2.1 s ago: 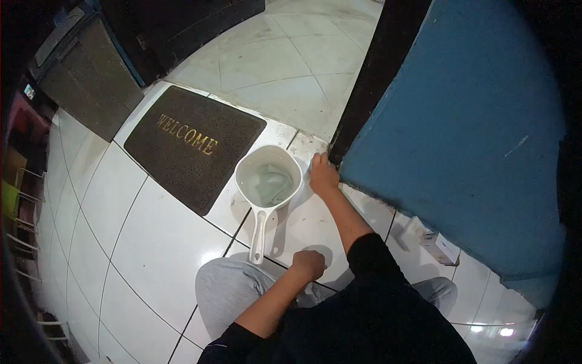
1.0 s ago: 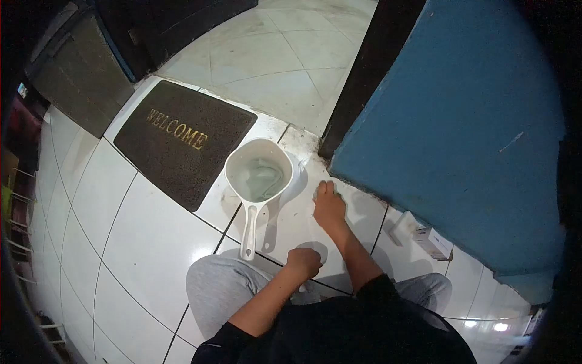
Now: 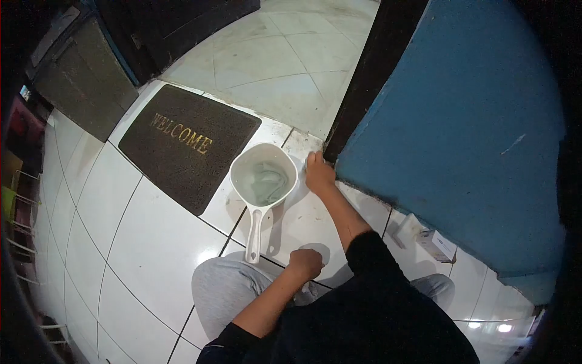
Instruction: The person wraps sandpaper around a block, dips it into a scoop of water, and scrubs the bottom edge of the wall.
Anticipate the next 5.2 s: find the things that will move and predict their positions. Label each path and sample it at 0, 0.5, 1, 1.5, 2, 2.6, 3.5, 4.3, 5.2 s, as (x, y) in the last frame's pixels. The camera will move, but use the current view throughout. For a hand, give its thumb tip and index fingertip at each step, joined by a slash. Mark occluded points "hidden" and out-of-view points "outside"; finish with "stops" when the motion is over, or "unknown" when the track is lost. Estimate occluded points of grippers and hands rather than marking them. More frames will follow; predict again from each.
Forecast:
sandpaper-wrapped block: (315, 158) (320, 162) (329, 192) (333, 202) (327, 171) (330, 177) (352, 212) (360, 196) (336, 181)
right hand: (309, 169)/(314, 158) (314, 172)/(319, 159) (322, 202)/(330, 187) (324, 212)/(332, 195) (317, 182)/(327, 167) (321, 189)/(329, 174) (342, 218)/(359, 205) (349, 199)/(361, 190) (325, 189)/(336, 178)

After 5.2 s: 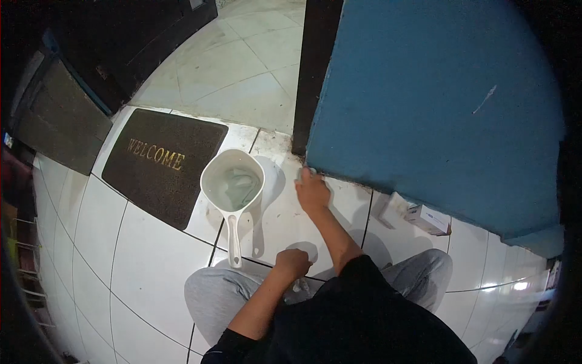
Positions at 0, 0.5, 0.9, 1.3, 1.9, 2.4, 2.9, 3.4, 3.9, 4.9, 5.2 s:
sandpaper-wrapped block: (307, 174) (314, 175) (355, 186) (340, 180) (340, 184) (340, 183) (342, 186) (342, 190) (340, 194) (339, 200) (338, 181)
right hand: (298, 183)/(307, 170) (304, 183)/(315, 169) (346, 190)/(359, 181) (331, 189)/(341, 176) (333, 189)/(341, 175) (332, 191)/(342, 176) (332, 195)/(342, 181) (333, 199)/(342, 184) (333, 200)/(342, 186) (331, 206)/(341, 192) (331, 189)/(340, 175)

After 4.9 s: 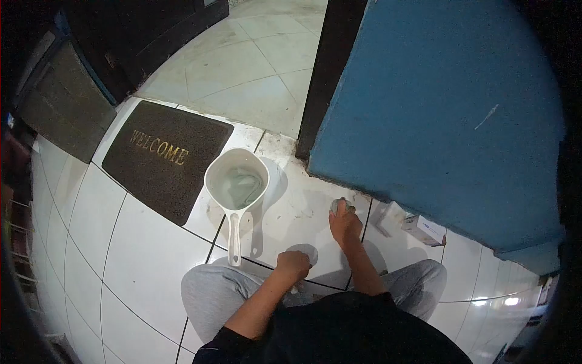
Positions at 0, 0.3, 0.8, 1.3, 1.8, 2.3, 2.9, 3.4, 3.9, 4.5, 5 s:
sandpaper-wrapped block: (339, 206) (339, 187) (336, 185) (339, 190) (336, 189) (332, 189) (330, 198) (328, 194) (330, 196) (329, 209) (326, 205)
right hand: (331, 211)/(342, 198) (332, 195)/(341, 181) (329, 194)/(338, 180) (331, 197)/(343, 185) (329, 197)/(340, 187) (323, 196)/(334, 182) (323, 208)/(332, 196) (319, 202)/(327, 191) (322, 206)/(331, 194) (322, 216)/(332, 203) (318, 213)/(328, 199)

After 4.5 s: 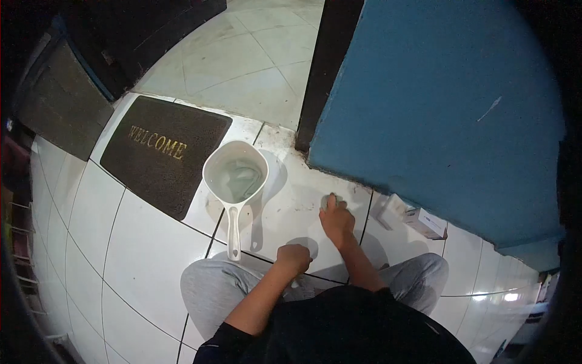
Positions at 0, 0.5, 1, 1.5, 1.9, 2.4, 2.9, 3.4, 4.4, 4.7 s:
sandpaper-wrapped block: (329, 201) (326, 198) (324, 197) (323, 194) (324, 184) (323, 184) (317, 182) (314, 179) (316, 174) (314, 183)
right hand: (323, 209)/(332, 196) (319, 206)/(328, 191) (318, 207)/(325, 192) (316, 204)/(325, 191) (316, 192)/(325, 179) (315, 191)/(325, 176) (310, 191)/(319, 178) (308, 189)/(316, 176) (308, 184)/(316, 171) (308, 193)/(317, 177)

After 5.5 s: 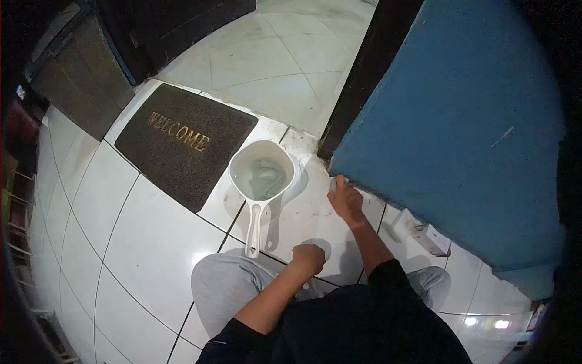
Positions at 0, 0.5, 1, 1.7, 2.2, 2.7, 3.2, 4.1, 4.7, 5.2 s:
sandpaper-wrapped block: (337, 183) (335, 184) (337, 187) (349, 211) (348, 210) (346, 205) (340, 196) (343, 204) (351, 207) (357, 204)
right hand: (331, 194)/(340, 182) (329, 194)/(336, 179) (331, 198)/(341, 183) (341, 220)/(349, 206) (341, 220)/(351, 205) (342, 216)/(346, 200) (333, 204)/(341, 191) (335, 212)/(343, 197) (342, 214)/(351, 200) (347, 212)/(358, 198)

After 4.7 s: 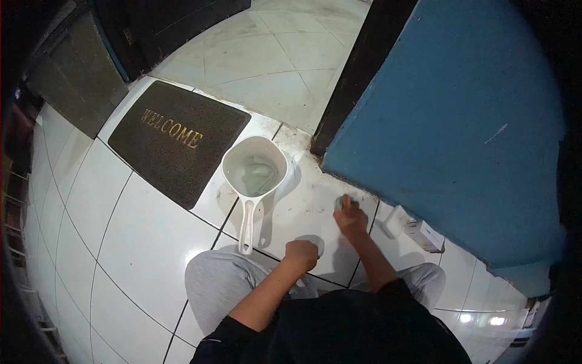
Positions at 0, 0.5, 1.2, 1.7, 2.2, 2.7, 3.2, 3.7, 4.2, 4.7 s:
sandpaper-wrapped block: (344, 203) (350, 200) (351, 186) (352, 184) (352, 185) (352, 184) (352, 184) (353, 184) (349, 188) (334, 192)
right hand: (335, 211)/(345, 196) (340, 208)/(351, 194) (343, 194)/(352, 183) (343, 193)/(354, 180) (343, 193)/(353, 183) (343, 193)/(354, 181) (343, 192)/(354, 180) (341, 192)/(355, 178) (339, 196)/(351, 186) (328, 203)/(335, 187)

